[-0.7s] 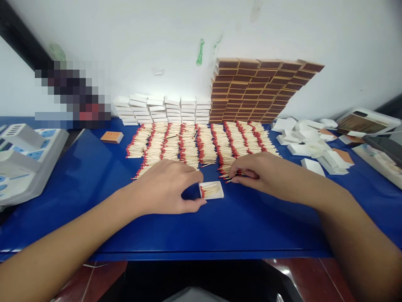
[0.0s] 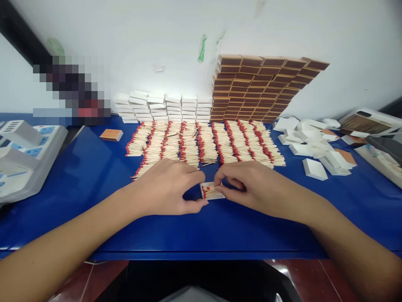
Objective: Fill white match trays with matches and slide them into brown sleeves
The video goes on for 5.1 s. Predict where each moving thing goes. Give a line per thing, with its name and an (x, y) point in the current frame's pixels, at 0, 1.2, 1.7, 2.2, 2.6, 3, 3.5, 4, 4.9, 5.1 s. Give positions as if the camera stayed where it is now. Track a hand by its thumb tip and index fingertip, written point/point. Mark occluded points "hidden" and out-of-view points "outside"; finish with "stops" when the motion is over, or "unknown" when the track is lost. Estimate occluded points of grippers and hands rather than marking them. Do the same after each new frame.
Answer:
left hand: (204, 198)/(196, 188) (205, 197)/(203, 183) stops
right hand: (220, 188)/(220, 190) (222, 182)/(221, 185) (237, 176)/(234, 181) (236, 181)/(244, 183) (231, 181)/(241, 183) (236, 187)/(247, 186) (236, 184)/(244, 185) (232, 179)/(240, 184) (238, 173)/(233, 178) (238, 175)/(233, 178)

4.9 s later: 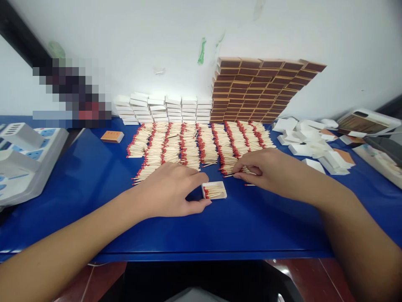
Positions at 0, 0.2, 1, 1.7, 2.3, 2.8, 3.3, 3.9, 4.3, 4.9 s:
small bunch of red-tipped matches: (231, 175) (231, 175) (230, 176) (229, 178) (214, 185) (214, 184) (214, 186) hidden hidden hidden
right hand: (238, 174)/(234, 178) (239, 176)/(234, 179) (238, 175)/(232, 177) (233, 176)/(237, 182) (221, 185)/(224, 188) (226, 183)/(231, 188) (224, 184)/(225, 187) (239, 172)/(233, 176) (237, 172)/(233, 176) (233, 177)/(235, 180)

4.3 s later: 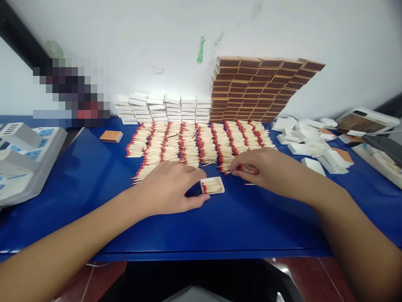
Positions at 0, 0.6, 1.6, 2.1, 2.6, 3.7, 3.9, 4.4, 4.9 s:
small bunch of red-tipped matches: (231, 172) (227, 175) (212, 180) hidden hidden hidden hidden hidden hidden
right hand: (236, 171)/(232, 175) (232, 176)/(235, 179) (224, 177)/(224, 178) (252, 182)/(256, 184) (249, 176)/(247, 177) stops

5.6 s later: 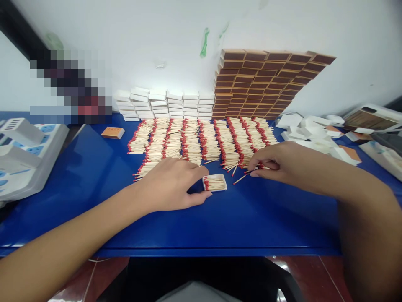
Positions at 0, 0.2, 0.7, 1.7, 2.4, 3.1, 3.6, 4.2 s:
small bunch of red-tipped matches: (250, 173) (250, 174) (246, 175) (241, 179) (238, 174) (235, 175) (229, 176) (214, 180)
right hand: (252, 173)/(251, 175) (251, 173)/(255, 177) (248, 176)/(254, 180) (243, 180)/(250, 184) (238, 169)/(242, 173) (239, 177)/(241, 177) (232, 175)/(240, 180) (219, 179)/(220, 180)

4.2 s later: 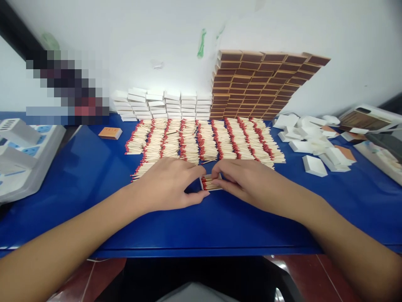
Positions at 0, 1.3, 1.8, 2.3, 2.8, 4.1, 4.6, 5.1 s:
small bunch of red-tipped matches: hidden hidden (248, 175) (246, 173) (246, 174) (216, 183) hidden hidden
red-tipped match: hidden (268, 195) (268, 195) (268, 195) (268, 195) hidden (259, 193) (244, 171)

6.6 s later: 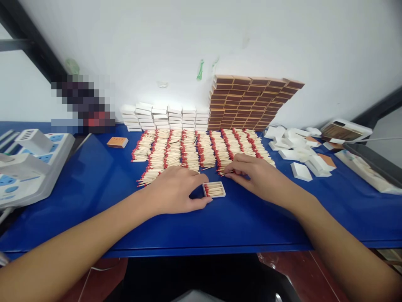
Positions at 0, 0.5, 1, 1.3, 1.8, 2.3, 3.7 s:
small bunch of red-tipped matches: (225, 174) (224, 175) (222, 172) (210, 186) (214, 188) hidden hidden
red-tipped match: hidden hidden hidden hidden hidden (233, 182) (214, 186)
right hand: (228, 172)/(223, 175) (226, 175)/(226, 178) (224, 173)/(226, 175) (215, 183)/(215, 187) (224, 188)/(219, 190) (238, 177)/(237, 178) (221, 185)/(223, 186)

